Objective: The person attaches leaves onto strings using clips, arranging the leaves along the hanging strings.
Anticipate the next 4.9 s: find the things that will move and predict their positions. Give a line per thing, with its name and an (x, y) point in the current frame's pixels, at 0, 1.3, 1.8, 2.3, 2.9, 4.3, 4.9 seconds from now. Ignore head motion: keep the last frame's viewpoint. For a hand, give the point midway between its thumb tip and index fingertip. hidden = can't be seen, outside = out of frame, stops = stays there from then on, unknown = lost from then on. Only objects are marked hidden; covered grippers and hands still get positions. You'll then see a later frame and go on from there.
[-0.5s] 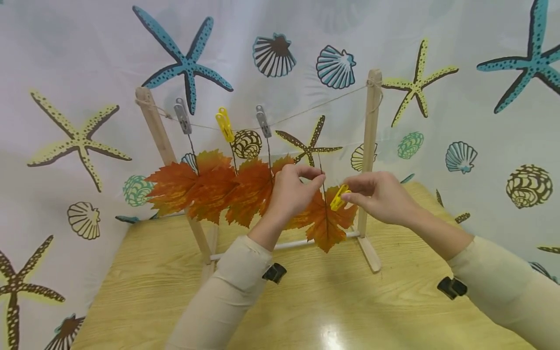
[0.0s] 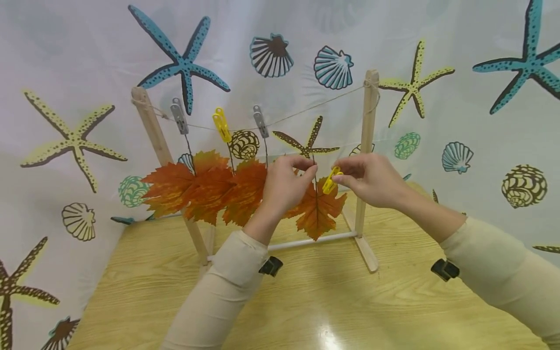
orange maple leaf: (316, 207) (319, 180) (318, 175) (317, 173) (311, 173) (313, 177) (313, 177)
yellow clothespin: (331, 181) (327, 120) (323, 85) (318, 98) (316, 104) stops
left hand: (299, 167) (302, 143) (301, 138) (301, 137) (296, 140) (292, 149) (275, 154)
right hand: (312, 175) (310, 120) (307, 88) (300, 98) (295, 106) (308, 109) (310, 134)

